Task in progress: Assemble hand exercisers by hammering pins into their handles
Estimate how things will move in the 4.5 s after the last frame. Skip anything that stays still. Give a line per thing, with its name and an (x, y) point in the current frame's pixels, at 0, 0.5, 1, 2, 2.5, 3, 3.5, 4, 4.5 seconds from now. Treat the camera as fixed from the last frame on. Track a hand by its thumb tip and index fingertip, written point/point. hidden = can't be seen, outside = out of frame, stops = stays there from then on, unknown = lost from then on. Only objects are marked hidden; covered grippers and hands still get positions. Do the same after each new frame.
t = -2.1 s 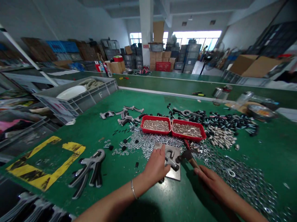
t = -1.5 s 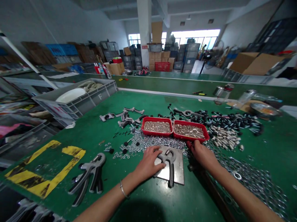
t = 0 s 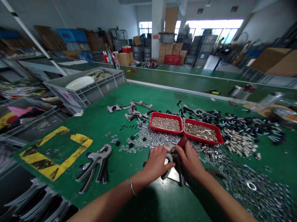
red-handled screwdriver: (181, 144) (194, 148) stops
left hand: (174, 165)/(169, 155) (167, 131)/(168, 131) (160, 121)/(162, 122) (168, 139)/(167, 141) unknown
right hand: (177, 148)/(180, 149) (200, 142)/(202, 142) (176, 125)/(176, 126) (178, 156)/(179, 159) unknown

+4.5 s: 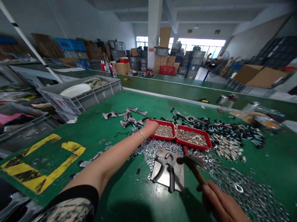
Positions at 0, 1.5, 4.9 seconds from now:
claw hammer with wooden handle: hidden (194, 171) (189, 181)
grey and black hand exerciser: (166, 166) (169, 167) (95, 165)
left hand: (158, 128)/(156, 127) (172, 155)/(170, 155) (142, 156)/(147, 155)

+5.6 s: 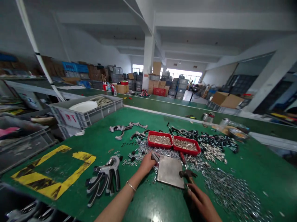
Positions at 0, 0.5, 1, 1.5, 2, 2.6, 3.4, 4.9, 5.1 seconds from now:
grey and black exerciser handle: (155, 158) (172, 151) (173, 151) (173, 152) (175, 152) stops
small metal spring: (188, 188) (180, 151) (179, 150) (180, 151) (184, 148) (183, 149) (177, 150) (179, 154) (177, 154)
left hand: (157, 159)/(158, 156) (177, 147)/(176, 150) (178, 147)/(176, 150) (177, 148)/(176, 151) (178, 152)/(177, 150) unknown
right hand: (187, 189)/(185, 184) (182, 149)/(180, 150) (181, 148)/(180, 149) (181, 149)/(179, 150) (183, 148)/(182, 147) (183, 148)/(182, 148) (201, 168)/(201, 171) (203, 148)/(204, 150) (202, 148)/(202, 147)

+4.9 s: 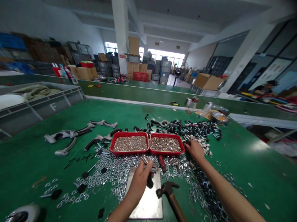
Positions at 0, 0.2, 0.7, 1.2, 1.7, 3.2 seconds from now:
grey and black exerciser handle: (149, 170) (147, 168) (147, 170) (157, 178) (156, 178) (156, 173)
small metal spring: (153, 169) (152, 168) (151, 167) (162, 180) (161, 179) (158, 177)
black-knobbed adjusting screw: hidden (186, 141) (192, 145) (172, 188) (168, 183) (163, 178)
left hand: (151, 159)/(152, 165) (151, 160)/(152, 165) (147, 158)/(151, 162) (158, 167)/(161, 171) (158, 168)/(160, 171) (156, 167)/(158, 167)
right hand: (187, 143)/(189, 144) (186, 143)/(186, 141) (190, 145)/(191, 144) (175, 188)/(172, 183) (171, 188)/(168, 181) (159, 185)/(161, 184)

